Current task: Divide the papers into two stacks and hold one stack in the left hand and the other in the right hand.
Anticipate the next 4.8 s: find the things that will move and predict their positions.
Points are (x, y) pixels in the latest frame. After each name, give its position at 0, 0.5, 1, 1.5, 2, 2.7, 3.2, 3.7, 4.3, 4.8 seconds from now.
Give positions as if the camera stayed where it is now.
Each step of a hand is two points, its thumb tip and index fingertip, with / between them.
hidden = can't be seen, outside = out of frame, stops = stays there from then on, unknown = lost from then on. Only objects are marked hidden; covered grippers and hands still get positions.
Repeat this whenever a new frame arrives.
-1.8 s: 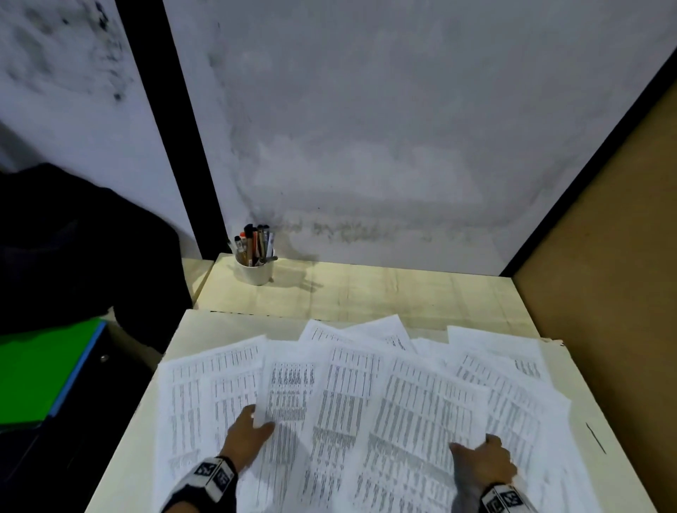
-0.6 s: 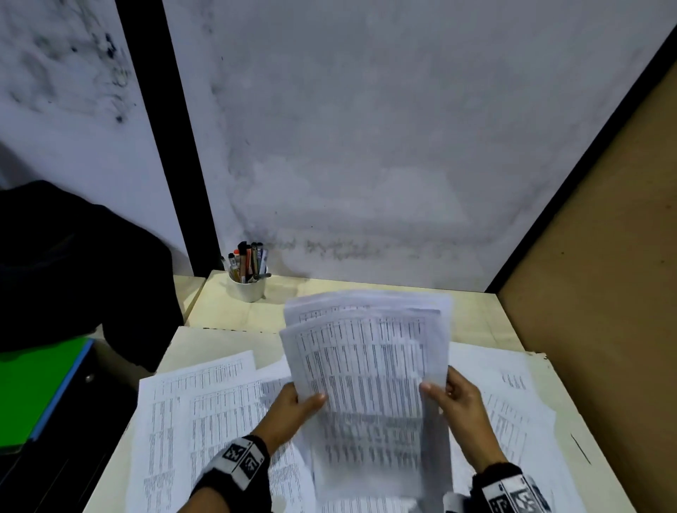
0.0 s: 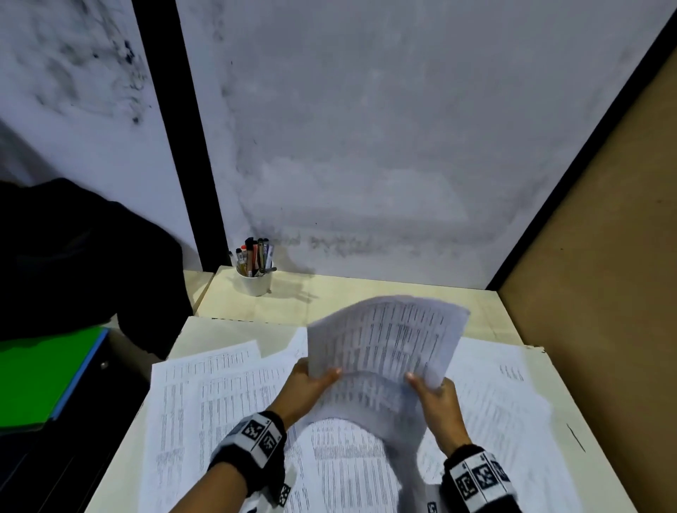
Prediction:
stack of printed papers: (379, 365) (297, 354) (310, 351) (325, 358) (397, 366) (371, 399) (369, 392) (378, 391) (397, 394) (404, 410)
printed paper sheets: (492, 428) (465, 420) (468, 433) (522, 380) (414, 374) hidden hidden hidden hidden hidden
printed paper sheets: (212, 423) (212, 423) (212, 423) (212, 423) (212, 423) (212, 423) (229, 442) (261, 427) (295, 414) (250, 337)
left hand: (342, 365)/(343, 361) (261, 377)/(261, 378) (274, 379)/(278, 381) (296, 376)/(298, 389) (337, 347)/(351, 354) (315, 403)/(316, 387) (211, 463)/(154, 458) (240, 437)/(222, 427) (279, 445)/(266, 433) (186, 356)/(189, 343)
right hand: (406, 371)/(409, 379) (456, 422)/(485, 429) (487, 473)/(497, 475) (552, 395)/(557, 384) (446, 378)/(452, 364) (401, 394)/(402, 392) (391, 381)/(397, 376) (400, 381)/(406, 376) (423, 390)/(429, 390) (436, 392)/(437, 396)

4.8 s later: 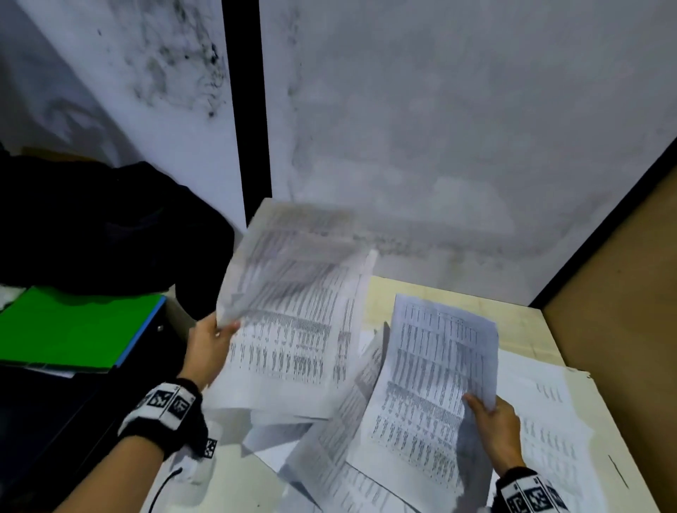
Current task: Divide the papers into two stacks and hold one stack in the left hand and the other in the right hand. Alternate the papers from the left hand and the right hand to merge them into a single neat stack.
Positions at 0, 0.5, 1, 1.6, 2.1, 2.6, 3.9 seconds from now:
stack of printed papers: (432, 407) (464, 319) (388, 309) (382, 365) (348, 360) (280, 365) (285, 340)
printed paper sheets: (294, 312) (355, 329) (385, 311) hidden hidden hidden hidden
printed paper sheets: hidden hidden hidden (368, 487) (368, 487) (374, 407) (447, 340)
left hand: (237, 321)/(240, 311) (300, 332)/(303, 320) (343, 333)/(337, 311) (345, 327)/(348, 313) (302, 363)/(308, 377) (240, 382)/(239, 403) (248, 347)/(253, 351)
right hand: (467, 393)/(467, 397) (443, 343)/(437, 354) (429, 345)/(435, 335) (414, 339)/(418, 332) (420, 368)/(428, 365) (388, 416)/(441, 403) (485, 356)/(490, 348)

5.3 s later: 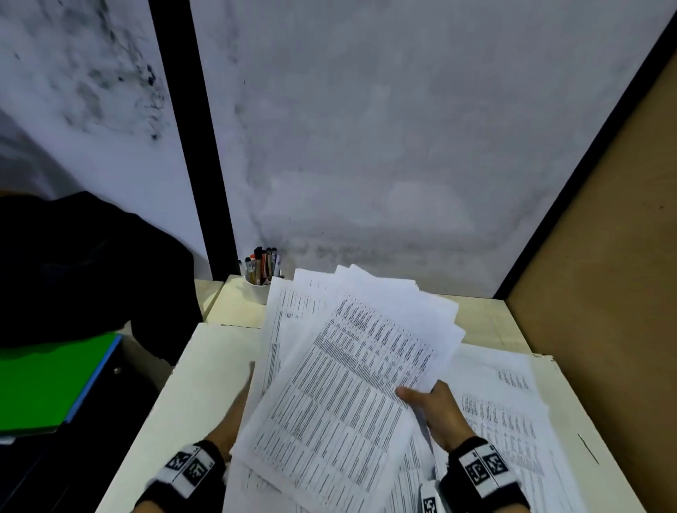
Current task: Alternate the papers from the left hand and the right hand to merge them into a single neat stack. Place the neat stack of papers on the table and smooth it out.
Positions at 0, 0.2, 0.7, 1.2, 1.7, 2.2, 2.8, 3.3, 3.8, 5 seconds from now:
stack of printed papers: (333, 391) (354, 351) (348, 370) (343, 371) (344, 362) (337, 361) (339, 363) (359, 394) (352, 409) (346, 389)
printed paper sheets: (349, 391) (360, 355) hidden hidden hidden hidden hidden hidden hidden hidden
printed paper sheets: (508, 450) (508, 450) (508, 450) (508, 450) (508, 450) (508, 450) (508, 450) (508, 450) (505, 460) (521, 440)
left hand: (255, 350)/(282, 361) (284, 346)/(296, 343) (317, 366)/(308, 351) (314, 361)/(309, 340) (309, 339)/(306, 330) (288, 311)/(305, 306) (305, 338)/(303, 342) (325, 410)/(310, 427) (313, 417)/(309, 435) (313, 403)/(320, 410)
right hand: (395, 385)/(397, 371) (405, 357)/(409, 345) (380, 361)/(383, 351) (386, 334)/(385, 310) (379, 331)/(387, 323) (393, 295)/(389, 324) (374, 335)/(374, 335) (407, 341)/(402, 338) (488, 466)/(541, 472) (546, 428)/(547, 418)

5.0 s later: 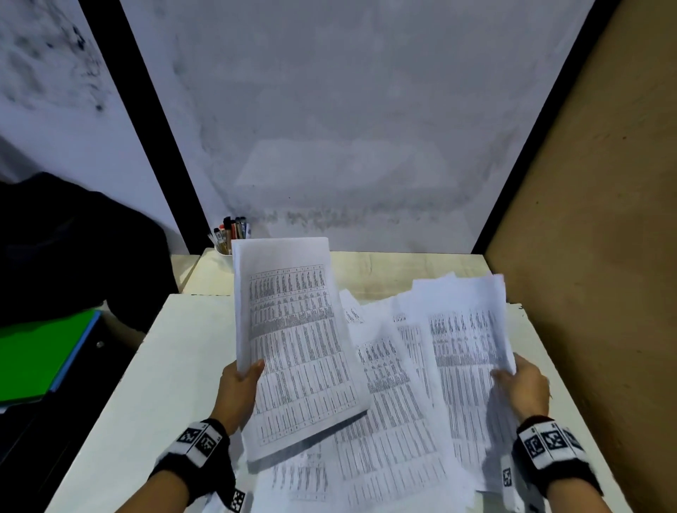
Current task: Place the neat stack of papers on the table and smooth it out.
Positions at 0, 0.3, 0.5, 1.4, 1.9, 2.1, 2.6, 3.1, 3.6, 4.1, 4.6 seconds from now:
stack of printed papers: (296, 344) (302, 341) (305, 337) (379, 325) (371, 322) (367, 339) (363, 359) (362, 359) (361, 362) (364, 359) (362, 355)
printed paper sheets: (465, 381) (467, 374) (485, 360) (408, 339) hidden hidden hidden hidden hidden hidden hidden
left hand: (262, 358)/(270, 364) (269, 355)/(276, 360) (273, 350)/(279, 355) (331, 356)/(336, 350) (325, 353)/(327, 313) (326, 347)/(325, 319) (305, 289)/(327, 292) (309, 288)/(330, 292) (320, 297)/(330, 301) (329, 313)/(327, 309) (327, 355)/(330, 343)
right hand: (496, 369)/(500, 361) (501, 361)/(496, 355) (531, 338)/(525, 329) (451, 333)/(450, 305) (401, 333)/(408, 310) (397, 339)/(403, 325) (427, 301)/(411, 323) (438, 284)/(424, 323) (438, 284)/(440, 317) (421, 295)/(409, 296) (400, 332)/(398, 332)

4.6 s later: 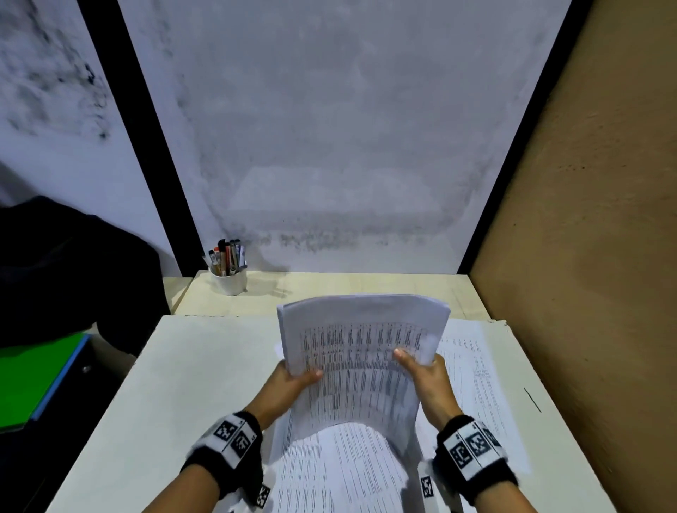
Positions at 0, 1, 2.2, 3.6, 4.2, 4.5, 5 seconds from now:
stack of printed papers: (358, 367) (283, 326) (248, 346) (326, 340) (315, 305) (318, 343) (314, 334)
printed paper sheets: (370, 471) (383, 422) (413, 341) (355, 329) hidden hidden hidden
left hand: (324, 368)/(327, 356) (245, 353)/(250, 362) (212, 368)/(217, 375) (259, 353)/(269, 360) (266, 324)/(267, 319) (283, 330)/(277, 321) (266, 282)/(286, 282)
right hand: (394, 344)/(391, 343) (364, 438)/(392, 420) (465, 353)/(467, 346) (391, 347)/(392, 341) (359, 333)/(363, 330) (348, 341)/(351, 328) (357, 281)/(354, 294)

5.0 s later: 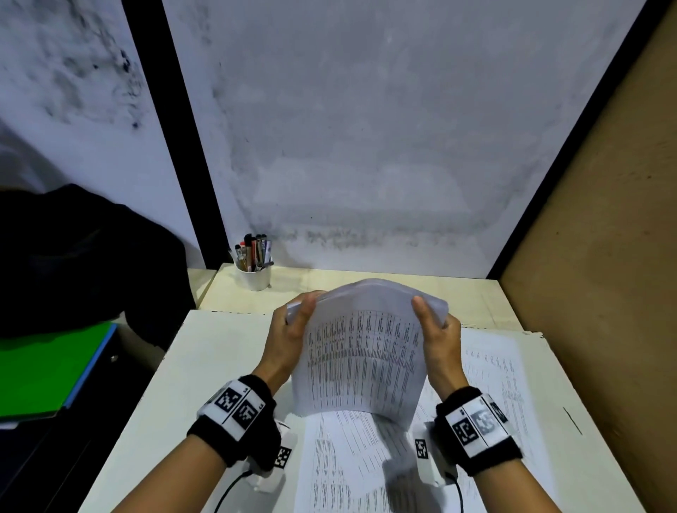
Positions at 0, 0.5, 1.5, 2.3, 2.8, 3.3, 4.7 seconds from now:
stack of printed papers: (363, 351) (361, 352) (366, 344) (333, 365) (326, 382) (296, 405) (389, 350)
printed paper sheets: (492, 386) (492, 386) (492, 386) (471, 409) (456, 419) (441, 402) (418, 367)
left hand: (316, 295)/(333, 294) (310, 293)/(331, 296) (330, 365)/(328, 360) (295, 381)/(296, 404) (286, 400)/(287, 419) (257, 425)/(261, 445) (344, 361)/(346, 353)
right hand: (411, 297)/(404, 309) (424, 291)/(418, 312) (407, 326)/(406, 328) (486, 458)/(534, 462) (474, 436)/(500, 437) (464, 410)/(458, 406) (436, 361)/(436, 342)

